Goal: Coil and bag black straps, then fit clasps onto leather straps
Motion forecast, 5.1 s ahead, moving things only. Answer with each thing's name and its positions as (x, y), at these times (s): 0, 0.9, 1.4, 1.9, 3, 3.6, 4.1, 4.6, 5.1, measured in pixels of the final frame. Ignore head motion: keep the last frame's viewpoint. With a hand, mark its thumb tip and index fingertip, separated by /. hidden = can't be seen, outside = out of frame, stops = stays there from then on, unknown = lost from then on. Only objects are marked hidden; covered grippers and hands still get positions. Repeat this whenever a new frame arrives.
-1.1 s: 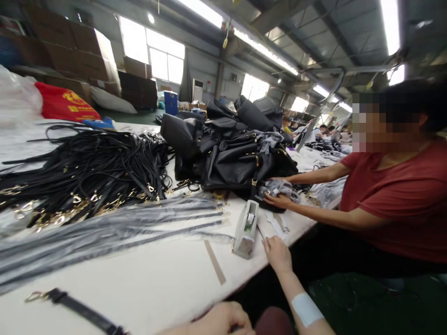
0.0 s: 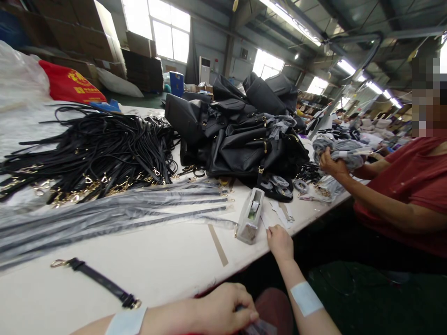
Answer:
black strap in clear plastic sleeve: (258, 328) (234, 328) (233, 333) outside outside (238, 330) (239, 329) (235, 285) (226, 278)
white paper strip: (268, 221) (281, 236) (259, 330) (246, 334) (256, 312) (254, 289) (255, 290) (245, 265) (230, 261)
left hand: (256, 318)/(255, 328) (245, 293)/(241, 308) (247, 293)/(242, 311) (244, 298)/(239, 314) (256, 322)/(248, 332) (252, 294)/(246, 310) (252, 306)/(250, 288) (245, 264)/(252, 259) (234, 255)/(235, 252)
right hand: (267, 232)/(270, 230) (279, 242)/(280, 237) outside outside (245, 296)/(244, 319) (257, 281)/(248, 285) (252, 289)/(252, 296) (252, 292)/(244, 265) (251, 217)/(252, 221)

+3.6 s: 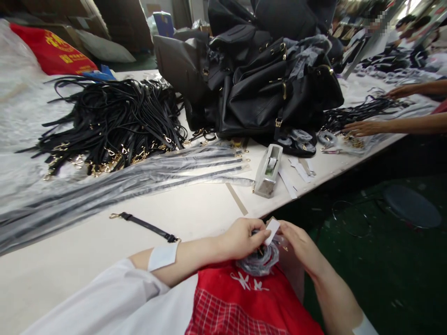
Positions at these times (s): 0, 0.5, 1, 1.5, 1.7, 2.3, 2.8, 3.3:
black strap in clear plastic sleeve: (258, 258) (260, 257) (253, 228) (245, 223) (243, 223) (255, 207) (258, 195) (270, 201)
white paper strip: (272, 231) (273, 232) (262, 213) (248, 210) (246, 210) (259, 201) (263, 191) (270, 195)
left hand: (270, 234)/(265, 245) (271, 242)/(268, 230) (263, 211)/(269, 208) (251, 205)/(252, 203) (248, 205)/(250, 202) (257, 200)/(261, 195) (262, 190)/(264, 184) (270, 193)/(272, 187)
right hand: (275, 225)/(266, 228) (270, 231)/(270, 236) (270, 233)/(262, 212) (267, 172)/(268, 177) (265, 186)/(265, 192) (260, 208)/(261, 220) (267, 202)/(260, 212) (297, 206)/(290, 206)

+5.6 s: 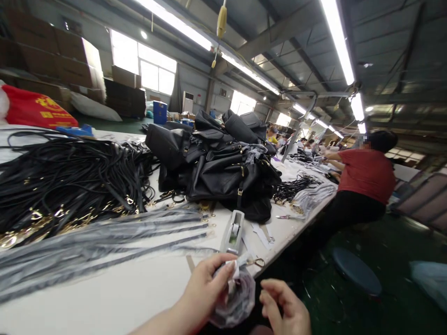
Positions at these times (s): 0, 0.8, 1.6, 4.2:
black strap in clear plastic sleeve: (234, 298) (224, 317) hidden hidden
black strap in clear plastic sleeve: hidden hidden (112, 254) (271, 334)
white paper strip: (233, 269) (222, 291) hidden hidden
left hand: (237, 266)/(239, 266) (215, 293)/(216, 293) (163, 246)/(160, 239) outside

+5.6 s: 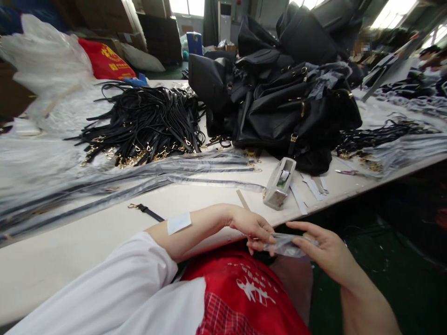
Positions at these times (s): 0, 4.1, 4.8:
black strap in clear plastic sleeve: (283, 245) (274, 203) (270, 202)
left hand: (279, 250)/(273, 259) (268, 184)/(260, 209) (256, 174)/(262, 195)

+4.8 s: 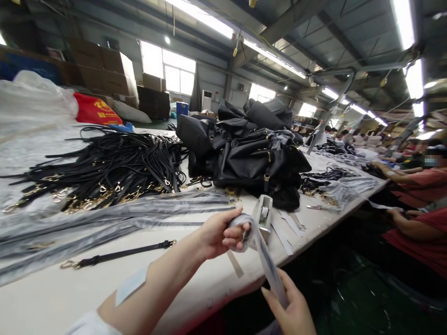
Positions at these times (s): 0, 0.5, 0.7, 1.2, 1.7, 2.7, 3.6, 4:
black strap in clear plastic sleeve: (257, 238) (282, 280) (282, 309) (264, 247) (254, 249) (315, 289) (270, 309) (274, 265)
left hand: (241, 207)/(249, 227) (277, 275)/(265, 286) (288, 257)/(275, 277) (250, 217)/(254, 255) (250, 214)/(264, 229) (289, 276)/(265, 300) (281, 275)/(282, 261) (266, 237)/(269, 235)

